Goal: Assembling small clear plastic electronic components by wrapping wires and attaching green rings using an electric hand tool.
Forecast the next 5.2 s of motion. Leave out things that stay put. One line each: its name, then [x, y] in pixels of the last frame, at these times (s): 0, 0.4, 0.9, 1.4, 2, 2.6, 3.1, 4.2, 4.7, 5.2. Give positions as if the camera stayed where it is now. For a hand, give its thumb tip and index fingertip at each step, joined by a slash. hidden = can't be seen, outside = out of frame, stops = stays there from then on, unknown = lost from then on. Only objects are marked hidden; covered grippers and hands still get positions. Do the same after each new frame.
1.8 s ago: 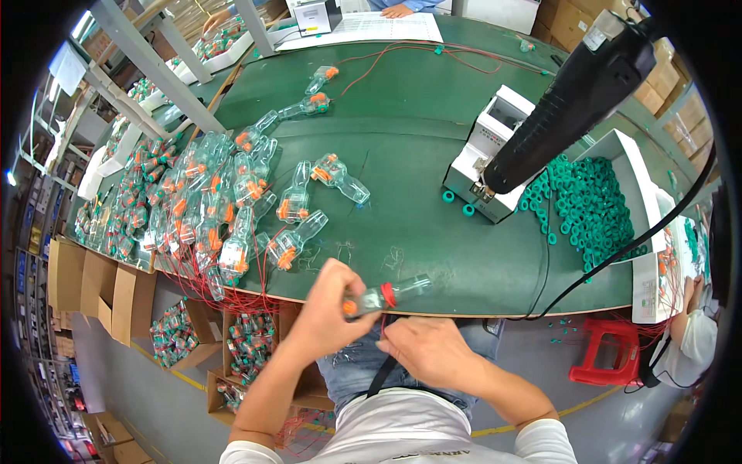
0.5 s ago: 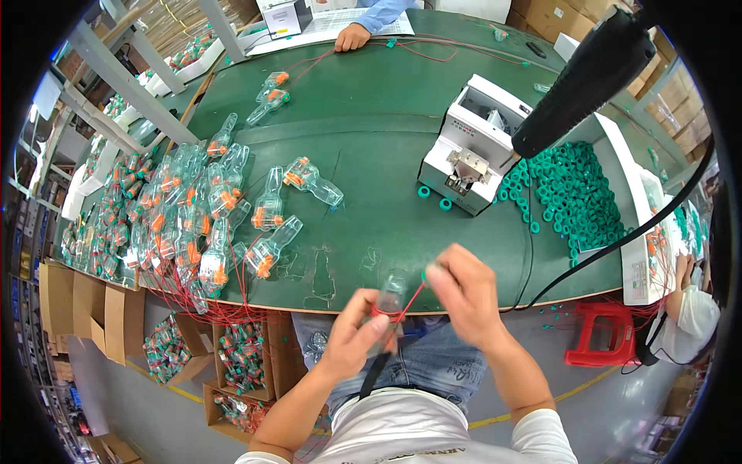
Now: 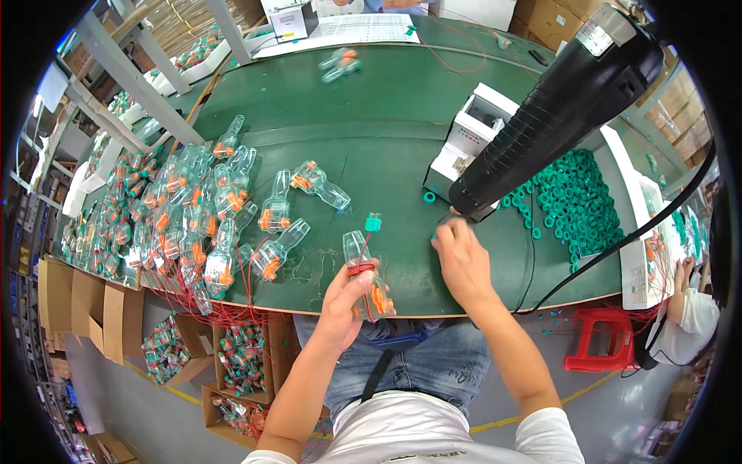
clear plastic component with red wire: [366, 276] [374, 274] [358, 272] [347, 271] [363, 289] [413, 348] [264, 390] hidden hidden hidden
clear plastic component with red wire: hidden hidden hidden hidden hidden hidden hidden [558, 133] [540, 126] [458, 172]
small green ring: [436, 237] [397, 309] [389, 294] hidden hidden hidden hidden hidden hidden hidden
small green ring: [429, 197] [429, 197] [429, 197] [402, 264] [380, 327] [403, 392] hidden hidden hidden hidden
left hand: [364, 270]/[377, 262] [381, 275]/[383, 260] [374, 277]/[370, 263] [348, 259]/[352, 256] [379, 281]/[367, 278] [415, 361]/[406, 335] [254, 383]/[262, 383] [434, 95]/[434, 87] [511, 127]/[519, 114] [270, 156]/[270, 139]
right hand: [437, 243]/[445, 235] [400, 314]/[404, 296] [400, 288]/[405, 268] [409, 264]/[416, 254] [385, 331]/[384, 295] [405, 397]/[393, 353] [390, 353]/[387, 347] [493, 268]/[490, 266] [502, 275]/[499, 273] [445, 287]/[444, 277]

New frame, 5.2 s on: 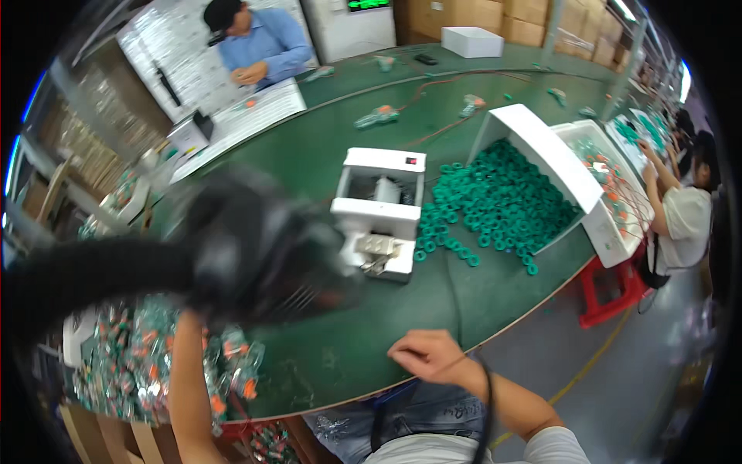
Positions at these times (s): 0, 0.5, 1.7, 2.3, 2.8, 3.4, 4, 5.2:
clear plastic component with red wire: [389, 246] [282, 371] [321, 318] stops
black electric screwdriver: [261, 249] [261, 249] [405, 136] [425, 170] [441, 262] [427, 280] [544, 211] [467, 171]
left hand: [234, 278]/[231, 261] [281, 387]/[265, 371] [397, 341]/[393, 323] [403, 326]/[401, 319] [404, 330]/[401, 325] [410, 350]/[399, 337] [410, 335]/[399, 324] [371, 382]/[378, 384]
right hand: [411, 351]/[409, 341] [348, 309]/[340, 306] [345, 260]/[374, 174] [393, 215]/[394, 182] [422, 317]/[408, 241] [413, 338]/[391, 284] [487, 293]/[506, 218] [462, 423]/[463, 409]

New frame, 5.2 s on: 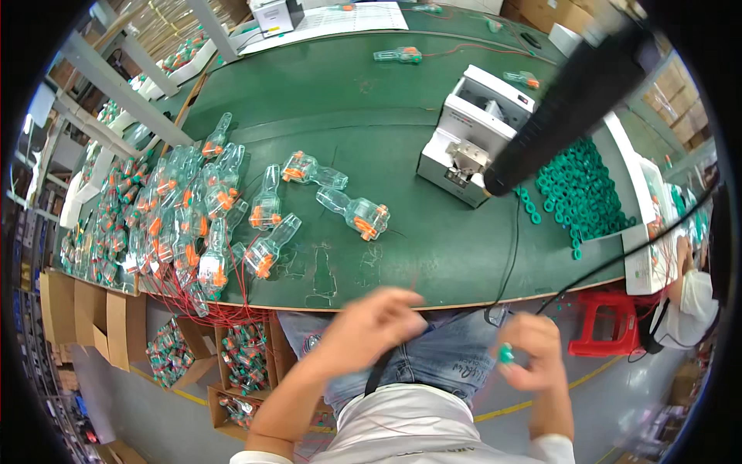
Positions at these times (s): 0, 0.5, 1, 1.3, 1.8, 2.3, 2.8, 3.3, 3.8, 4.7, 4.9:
clear plastic component with red wire: [355, 213] [359, 200] [377, 258] [379, 320] [385, 314] [378, 317] [322, 257] [392, 321] [394, 332] [377, 323] [383, 385]
left hand: [403, 297]/[405, 303] [391, 211]/[339, 199] [377, 273]/[370, 243] [361, 327]/[357, 290] [369, 353]/[365, 336] [364, 349]/[343, 319] [287, 261]/[297, 237] [366, 321]/[356, 303] [372, 323]/[376, 306] [360, 341]/[346, 326] [360, 394]/[355, 375]
right hand: [486, 370]/[492, 354] [374, 264]/[389, 252] [400, 325]/[396, 317] [426, 286]/[419, 278] [389, 353]/[392, 346] [412, 306]/[405, 302] [455, 391]/[452, 389] [426, 343]/[436, 296] [390, 337]/[378, 287] [408, 377]/[403, 367] [412, 341]/[409, 328]

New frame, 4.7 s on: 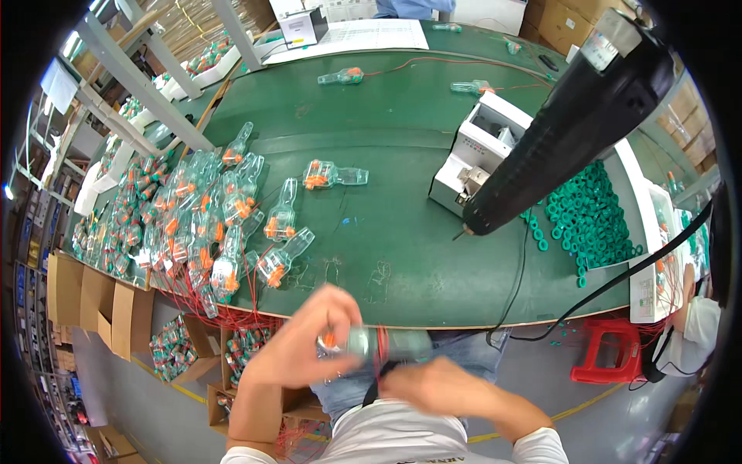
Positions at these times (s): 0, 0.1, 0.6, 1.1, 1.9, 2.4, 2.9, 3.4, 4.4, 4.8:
clear plastic component with red wire: [373, 343] [375, 402] [382, 399] [354, 298] [389, 302] [390, 298] [396, 284] [402, 294] [389, 319] [329, 386]
small green ring: hidden hidden hidden hidden hidden [504, 213] [422, 326] [414, 330] hidden hidden
small green ring: hidden hidden hidden hidden hidden hidden hidden hidden [411, 354] [350, 408]
left hand: [356, 359]/[343, 345] [353, 410]/[349, 392] [358, 408]/[348, 388] [372, 318]/[366, 270] [406, 301]/[385, 281] [398, 290]/[398, 281] [400, 276]/[394, 267] [411, 285]/[404, 276] [391, 316]/[407, 295] [331, 383]/[338, 370]
right hand: [402, 395]/[397, 386] [407, 362]/[404, 349] [393, 366]/[401, 357] [409, 353]/[397, 333] [407, 337]/[416, 322] [504, 217]/[509, 214] [425, 327]/[431, 302] [432, 308]/[433, 297] [409, 353]/[404, 343] [367, 409]/[366, 411]

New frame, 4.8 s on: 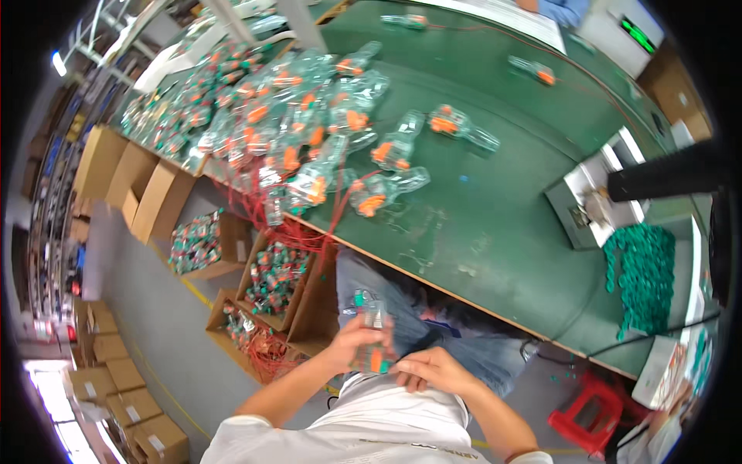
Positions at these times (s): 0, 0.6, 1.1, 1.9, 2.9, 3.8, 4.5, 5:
clear plastic component with red wire: [405, 21] [405, 21] [405, 21] [460, 36] [484, 69] [484, 69] [484, 69] [448, 59]
black electric screwdriver: [678, 172] [678, 172] [678, 172] [678, 172] [653, 147] [587, 221] [618, 231] [698, 287]
left hand: [377, 334]/[387, 323] [211, 167]/[202, 164] [442, 40]/[434, 29] [496, 257]/[502, 243] [510, 264]/[510, 254] [511, 248]/[506, 243] [510, 267]/[508, 255] [461, 75]/[427, 51]
right hand: [402, 373]/[397, 375] [516, 291]/[513, 290] [503, 308]/[506, 303] [559, 166]/[548, 157] [676, 148]/[685, 128] [605, 244]/[595, 179] [624, 255]/[619, 181] [677, 308]/[689, 260]

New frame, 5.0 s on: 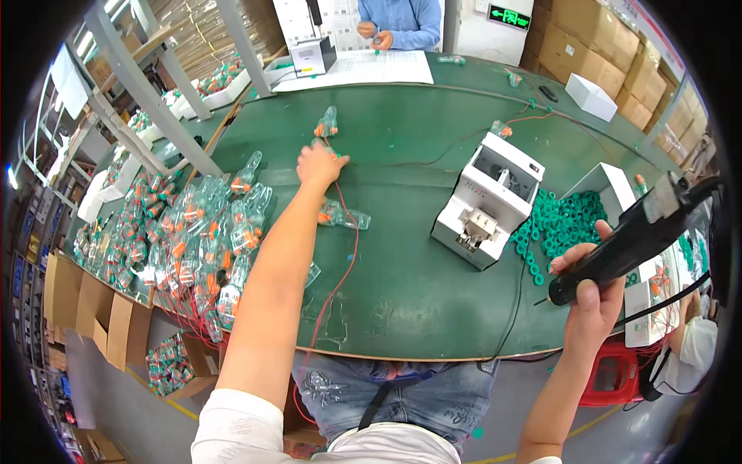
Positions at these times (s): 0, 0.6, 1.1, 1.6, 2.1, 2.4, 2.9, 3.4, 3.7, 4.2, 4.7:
clear plastic component with red wire: [323, 150] [360, 246] [370, 369] [352, 394] [352, 416] [349, 388] [351, 333] [368, 326] [354, 362] [258, 406] hidden
black electric screwdriver: [620, 241] [581, 149] stops
left hand: [344, 156]/[311, 144] [368, 273]/[351, 228] [364, 378]/[369, 360] [344, 404]/[344, 383] [340, 422]/[346, 406] [340, 397]/[336, 379] [377, 353]/[375, 322] [388, 337]/[382, 307] [388, 357]/[381, 335] [252, 393]/[264, 394] [320, 172]/[317, 166]
right hand: [590, 283]/[601, 222] [381, 359]/[372, 351] [389, 400]/[382, 391] [381, 389]/[384, 387] [389, 372]/[387, 366] [387, 389]/[385, 380] [397, 383]/[399, 374] [398, 360]/[400, 361] [393, 393]/[406, 380] [420, 340]/[414, 343] [422, 358]/[420, 357]

